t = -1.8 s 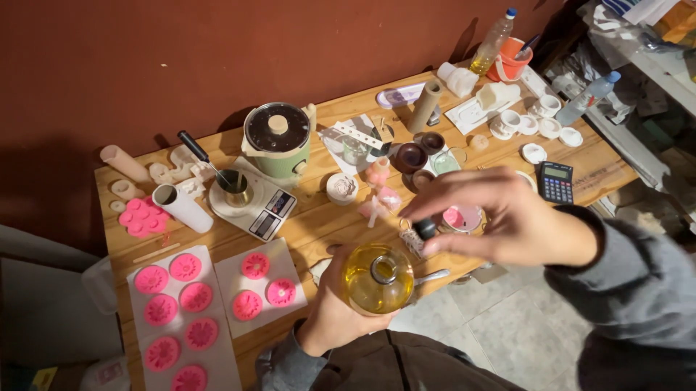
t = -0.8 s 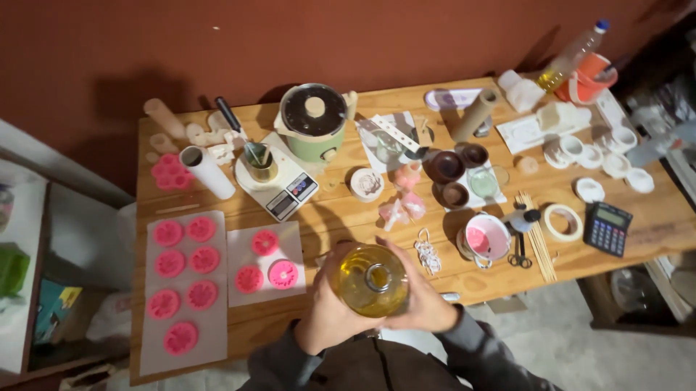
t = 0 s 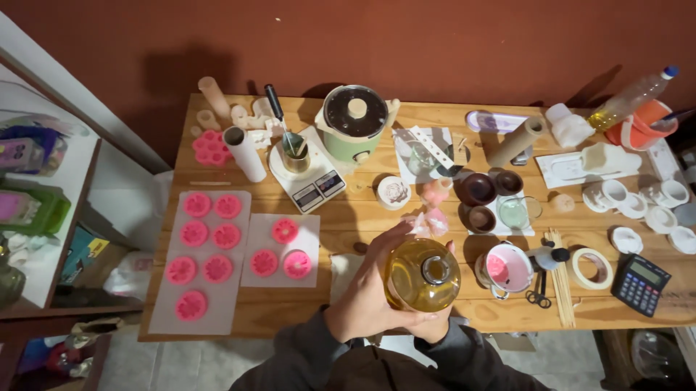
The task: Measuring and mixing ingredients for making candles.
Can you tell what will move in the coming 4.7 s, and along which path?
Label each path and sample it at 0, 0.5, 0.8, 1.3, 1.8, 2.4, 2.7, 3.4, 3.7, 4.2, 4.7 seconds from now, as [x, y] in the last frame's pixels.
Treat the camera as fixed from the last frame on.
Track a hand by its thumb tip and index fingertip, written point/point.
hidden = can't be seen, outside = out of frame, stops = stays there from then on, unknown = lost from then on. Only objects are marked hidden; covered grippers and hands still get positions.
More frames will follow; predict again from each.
clear bottle of yellow oil: [421, 276] [389, 239] [361, 197] [315, 156] [309, 151] [302, 148] [302, 146] [303, 150] [305, 151] [307, 154] [302, 145]
left hand: [429, 312]/[410, 235] [260, 239]/[252, 204] [238, 255]/[241, 236] [244, 287]/[247, 269] [234, 280]/[237, 265] [229, 279]/[233, 264] [228, 279]/[230, 264] stops
right hand: [433, 295]/[407, 250] [355, 261]/[372, 226] [335, 217]/[386, 180] [305, 176]/[333, 132] [301, 174]/[322, 125] [295, 169]/[316, 121] [295, 169]/[315, 121] [298, 168]/[314, 119] [300, 171]/[315, 120] [304, 174]/[317, 121] [297, 166]/[310, 112]

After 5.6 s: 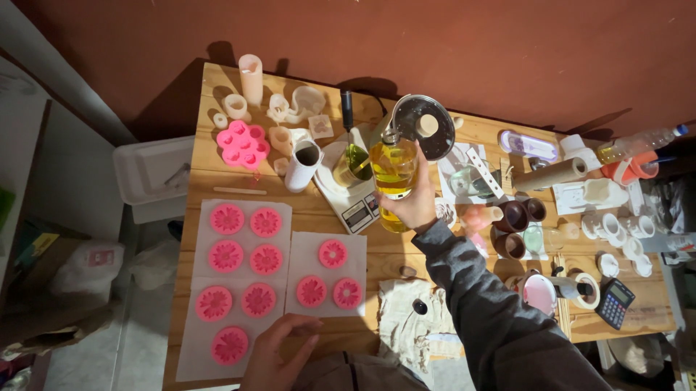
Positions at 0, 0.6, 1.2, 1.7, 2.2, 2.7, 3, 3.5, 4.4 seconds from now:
clear bottle of yellow oil: [393, 174] [390, 182] [388, 190] [390, 182] [404, 167] [502, 210] [542, 313] [523, 373] [495, 375]
small black bottle cap: [420, 307] [420, 307] [420, 307] [420, 307] [420, 307] [420, 307] [420, 307] [420, 307] [500, 366]
left hand: [315, 342]/[319, 325] [315, 343]/[319, 326] [316, 343]/[320, 326] [317, 342]/[320, 326] [317, 344]/[321, 327] [336, 354]/[342, 335] [376, 376]/[381, 360] [410, 340]/[406, 322] [506, 389]/[515, 363]
right hand: [380, 194]/[416, 143] [378, 203]/[408, 149] [379, 211]/[404, 156] [378, 202]/[411, 149] [383, 188]/[434, 143] [467, 231]/[521, 209] [505, 326]/[567, 305] [490, 387]/[563, 367] outside/[521, 351]

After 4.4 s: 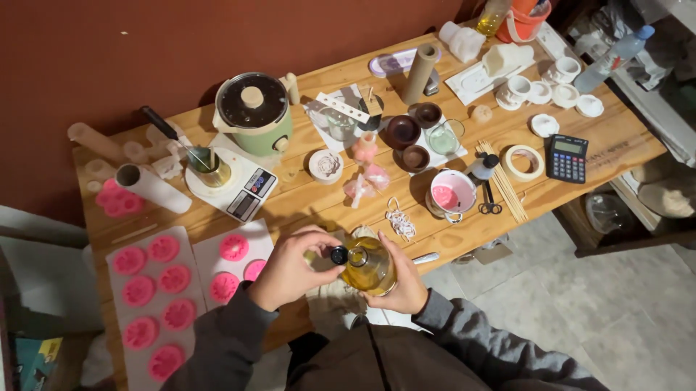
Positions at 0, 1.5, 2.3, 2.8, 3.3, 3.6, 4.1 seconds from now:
clear bottle of yellow oil: [368, 267] [367, 265] [367, 263] [370, 260] [372, 273] [376, 321] [375, 269]
small black bottle cap: [339, 255] [346, 241] [350, 245] [358, 242] [362, 256] [373, 302] [367, 256]
left hand: [338, 272]/[339, 245] [350, 253]/[348, 229] [355, 260]/[357, 236] [351, 254]/[339, 220] [369, 271]/[363, 231] [372, 312]/[391, 267] [376, 277]/[356, 237]
right hand: [360, 295]/[380, 233] [356, 292]/[383, 232] [355, 290]/[382, 227] [355, 292]/[386, 226] [363, 312]/[385, 232] [370, 339]/[373, 260] [356, 302]/[400, 232]

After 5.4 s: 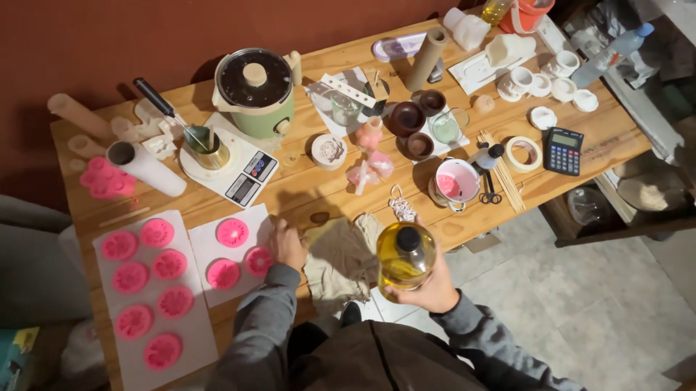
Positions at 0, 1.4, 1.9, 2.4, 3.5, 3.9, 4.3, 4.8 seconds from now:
clear bottle of yellow oil: [406, 258] [378, 253] [318, 172] [302, 153] [306, 160] stops
small black bottle cap: [408, 238] [371, 231] [321, 155] [309, 142] stops
small metal cup: [207, 148] [207, 148] [207, 148] [205, 142] [299, 238] [351, 269] [357, 266] [352, 262]
black-handled probe thermometer: [154, 98] [154, 98] [154, 98] [154, 98] [262, 178] [332, 216] [341, 214] [336, 212]
wooden stirring stick: [211, 140] [211, 140] [211, 140] [211, 140] [307, 229] [358, 266] [365, 263] [365, 250]
left hand: [308, 240]/[296, 233] [314, 259]/[308, 236] [242, 219]/[213, 197] [231, 157]/[166, 128] [318, 254]/[266, 206] [366, 287]/[328, 239] [364, 271]/[322, 222] [343, 225]/[342, 212]
right hand: [385, 291]/[420, 220] [364, 279]/[391, 221] [299, 192]/[328, 147] [286, 171]/[313, 133] [372, 222]/[378, 207] [393, 273]/[392, 264] [368, 264]/[373, 258] [365, 252]/[369, 254]

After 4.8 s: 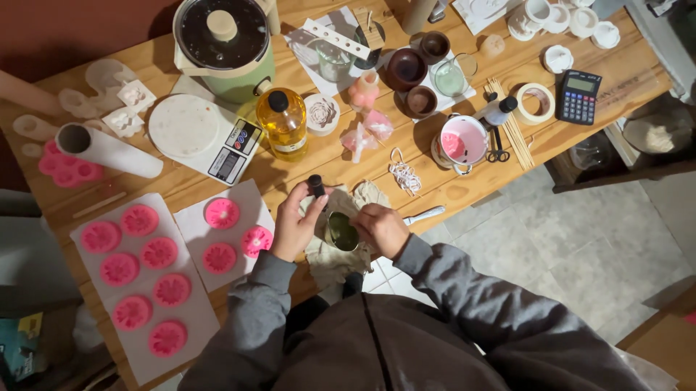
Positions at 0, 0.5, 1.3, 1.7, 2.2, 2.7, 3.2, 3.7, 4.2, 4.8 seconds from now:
black-handled probe thermometer: [316, 188] [314, 195] [313, 204] [313, 207] [311, 205] [315, 206] stops
wooden stirring stick: [352, 223] [346, 225] [351, 235] [351, 241] [346, 230] [341, 225] [344, 231] [341, 244] [337, 237] [341, 236]
left hand: [326, 199]/[325, 185] [326, 205]/[323, 190] [332, 209]/[320, 188] [332, 208]/[319, 181] [328, 206]/[318, 182] [311, 201]/[323, 190] [314, 200]/[322, 196] [318, 193]/[327, 190] [315, 186]/[327, 185] [316, 196]/[327, 189]
right hand: [352, 226]/[357, 227] [349, 231]/[346, 228] [349, 241]/[354, 238] [350, 245]/[356, 241] [352, 233]/[353, 232] [346, 229]/[349, 231] [348, 238]/[352, 238] [342, 247]/[345, 248] [339, 242]/[339, 241] [345, 236]/[344, 235]

